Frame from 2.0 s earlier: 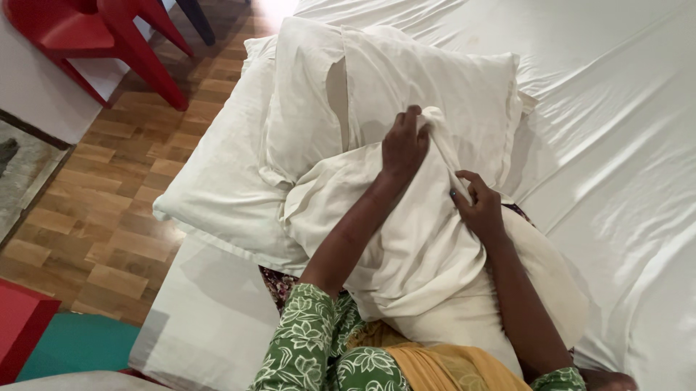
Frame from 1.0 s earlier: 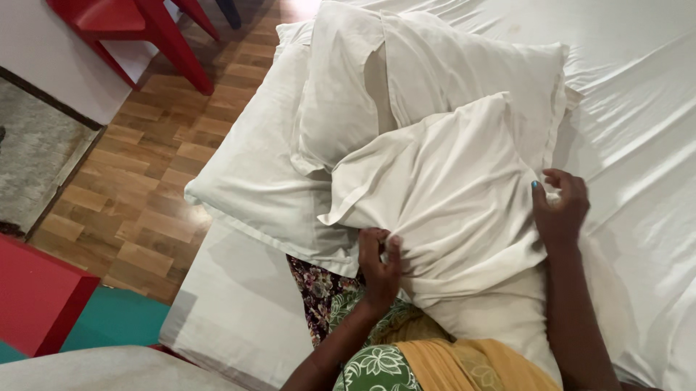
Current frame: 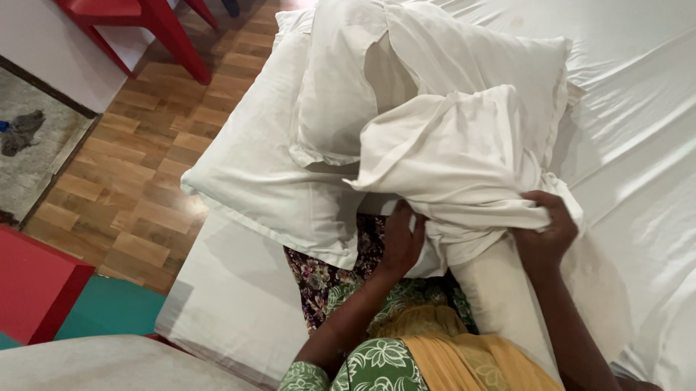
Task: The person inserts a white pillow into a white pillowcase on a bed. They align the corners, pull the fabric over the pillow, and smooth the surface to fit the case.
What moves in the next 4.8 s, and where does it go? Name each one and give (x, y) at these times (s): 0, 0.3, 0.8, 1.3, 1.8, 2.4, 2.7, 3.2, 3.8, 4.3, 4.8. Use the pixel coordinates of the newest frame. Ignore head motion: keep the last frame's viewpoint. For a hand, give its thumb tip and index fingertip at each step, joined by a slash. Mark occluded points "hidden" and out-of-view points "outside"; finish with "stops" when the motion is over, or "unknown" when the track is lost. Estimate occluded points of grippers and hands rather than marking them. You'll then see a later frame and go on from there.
white pillowcase: (457, 174) (486, 173) (470, 169) (487, 160) (509, 175) (459, 167) (449, 166) (451, 159) (446, 169) (459, 170) (497, 186)
cream-white pillow: (511, 255) (519, 260) (512, 259) (523, 255) (541, 264) (524, 251) (518, 249) (518, 247) (515, 245) (523, 253) (539, 277)
left hand: (426, 212)/(421, 205) (447, 247)/(442, 252) (447, 222)/(436, 204) (438, 203)/(446, 194) (500, 285)/(495, 285) (427, 231)/(426, 230) (425, 214)/(416, 201) (439, 222)/(434, 221) (335, 187)/(337, 176) (368, 101)/(375, 90) (415, 93)/(431, 81)
right hand: (511, 210)/(528, 198) (567, 198)/(582, 197) (539, 210)/(581, 177) (486, 282)/(503, 236) (569, 204)/(601, 194) (480, 221)/(492, 210) (462, 223)/(488, 193) (457, 231)/(469, 209) (448, 235)/(460, 209) (474, 235)/(500, 221) (566, 238)/(613, 218)

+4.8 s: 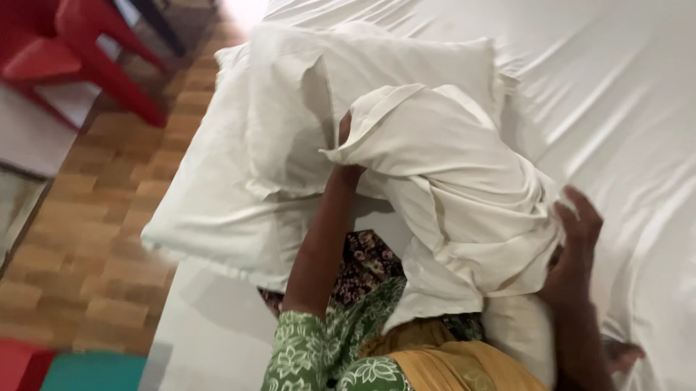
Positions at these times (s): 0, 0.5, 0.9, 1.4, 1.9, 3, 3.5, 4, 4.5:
white pillowcase: (457, 190) (590, 221) outside (653, 250) (580, 231) (349, 152) (341, 139) (341, 149) (348, 149)
cream-white pillow: (511, 272) (653, 315) outside outside (651, 351) (435, 222) (414, 220) (413, 219) (414, 235)
left hand: (366, 113)/(379, 99) (505, 110)/(519, 101) outside (610, 102)/(607, 86) (473, 115)/(475, 118) (335, 201)/(316, 179) (345, 234)/(328, 215) (376, 267)/(358, 271) (365, 261)/(367, 232)
right hand: (526, 231)/(563, 206) outside outside outside (677, 331)/(693, 320) (373, 231)/(400, 220) (356, 198)/(374, 176) (373, 210)/(371, 199) (434, 200)/(425, 185)

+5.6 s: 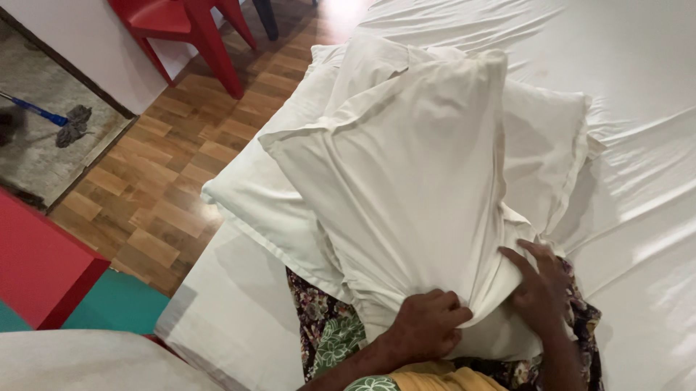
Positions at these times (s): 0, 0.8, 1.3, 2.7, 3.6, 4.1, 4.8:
white pillowcase: (413, 190) (395, 190) (406, 196) (449, 203) (454, 186) (525, 204) (518, 204)
cream-white pillow: (446, 261) (415, 261) (424, 269) (454, 275) (461, 256) (487, 262) (490, 250)
left hand: (451, 329)/(460, 315) (284, 119)/(281, 114) (305, 181)/(272, 168) (359, 252)/(360, 245) (388, 281)/(390, 256) (377, 225)/(369, 207) (386, 220)/(389, 210)
right hand: (507, 280)/(508, 254) (492, 74)/(492, 97) (495, 120)/(487, 136) (515, 264)/(530, 247) (514, 321)/(553, 268) (584, 334)/(680, 365) (526, 332)/(572, 342)

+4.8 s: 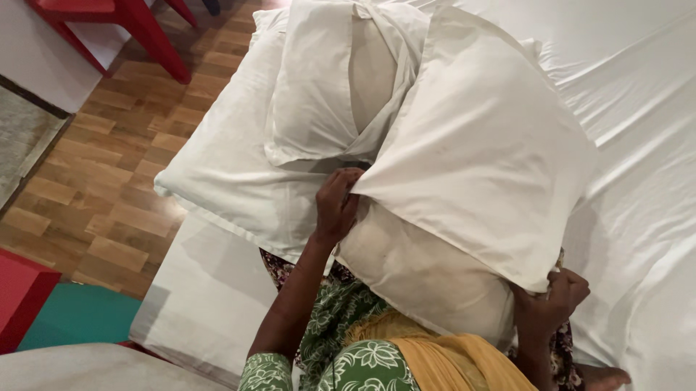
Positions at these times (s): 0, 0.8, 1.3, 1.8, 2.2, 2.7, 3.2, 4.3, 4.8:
white pillowcase: (484, 152) (487, 163) (481, 167) (570, 196) (538, 238) (549, 235) (549, 228) (552, 240) (559, 239)
cream-white pillow: (462, 201) (468, 208) (467, 211) (523, 226) (502, 241) (504, 240) (499, 234) (505, 249) (507, 247)
left hand: (358, 186)/(359, 175) (346, 211)/(345, 195) (363, 214)/(360, 206) (393, 149)/(392, 143) (421, 156)/(421, 150) (393, 231)/(386, 212) (401, 219)/(407, 214) (445, 232)/(431, 201) (429, 229)/(430, 214)
right hand: (503, 274)/(545, 275) (540, 294)/(548, 288) (512, 291)/(521, 287) (540, 306)/(549, 326) (461, 322)/(465, 306) (436, 225)/(438, 198) (446, 196)/(452, 189) (456, 207)/(461, 202) (459, 206)/(464, 201)

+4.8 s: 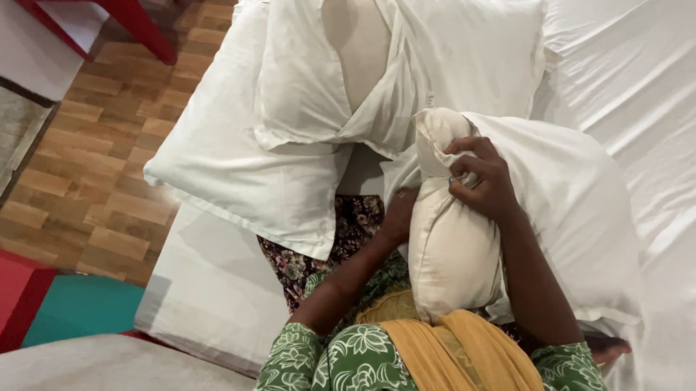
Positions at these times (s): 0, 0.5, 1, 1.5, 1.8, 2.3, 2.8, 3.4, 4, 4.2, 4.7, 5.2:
white pillowcase: (560, 212) (572, 222) (571, 218) (554, 215) (547, 214) (548, 214) (546, 210) (541, 212) (549, 218) (543, 213) (533, 195) (536, 197)
cream-white pillow: (506, 223) (522, 226) (516, 223) (509, 225) (503, 225) (499, 224) (502, 221) (498, 222) (499, 222) (499, 218) (496, 189) (498, 189)
left hand: (427, 207)/(427, 191) (430, 208)/(431, 201) (420, 175)/(411, 175) (405, 151)/(402, 146) (404, 155)/(401, 149) (393, 176)/(395, 181) (408, 181)/(403, 176) (424, 199)/(416, 184) (405, 209)/(401, 208) (406, 200)/(404, 201) (424, 236)/(427, 222) (437, 264)/(441, 243)
right hand: (456, 183)/(461, 178) (528, 181)/(527, 179) (506, 180)/(508, 178) (451, 195)/(442, 176) (433, 206)/(436, 196) (411, 205)/(407, 169) (415, 204)/(416, 192) (419, 196)/(423, 184) (421, 285)/(414, 248) (443, 236)/(449, 221) (446, 155)/(448, 147) (437, 162)/(441, 154)

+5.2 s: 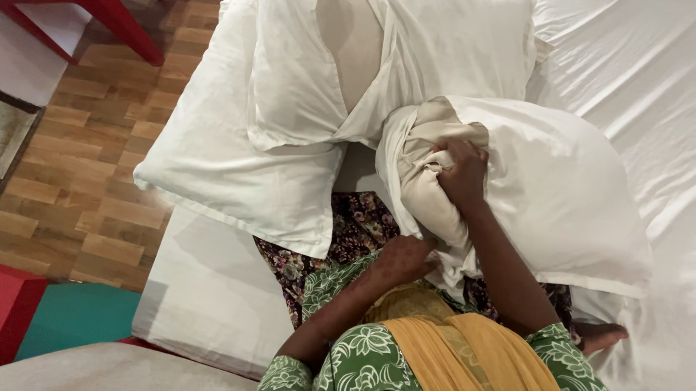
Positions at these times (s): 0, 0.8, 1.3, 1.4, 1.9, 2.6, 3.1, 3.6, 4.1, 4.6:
white pillowcase: (533, 193) (523, 202) (512, 203) (512, 202) (518, 204) (520, 208) (516, 210) (405, 200) (366, 185) (372, 187)
cream-white pillow: (495, 187) (496, 197) (496, 203) (496, 200) (509, 204) (514, 208) (511, 210) (400, 201) (362, 188) (368, 189)
left hand: (437, 264)/(439, 243) (414, 263)/(418, 253) (426, 262)/(420, 255) (428, 264)/(423, 256) (447, 244)/(456, 231) (443, 131)/(437, 125) (446, 193)/(432, 172) (294, 156)/(286, 137) (222, 165)/(220, 153) (291, 116)/(289, 115)
right hand: (432, 162)/(436, 153) (415, 243)/(412, 226) (423, 248)/(407, 248) (436, 223)/(422, 224) (425, 198)/(421, 179) (438, 207)/(434, 201) (485, 163)/(481, 161) (311, 150)/(304, 147) (272, 172)/(267, 155) (279, 158)/(274, 128)

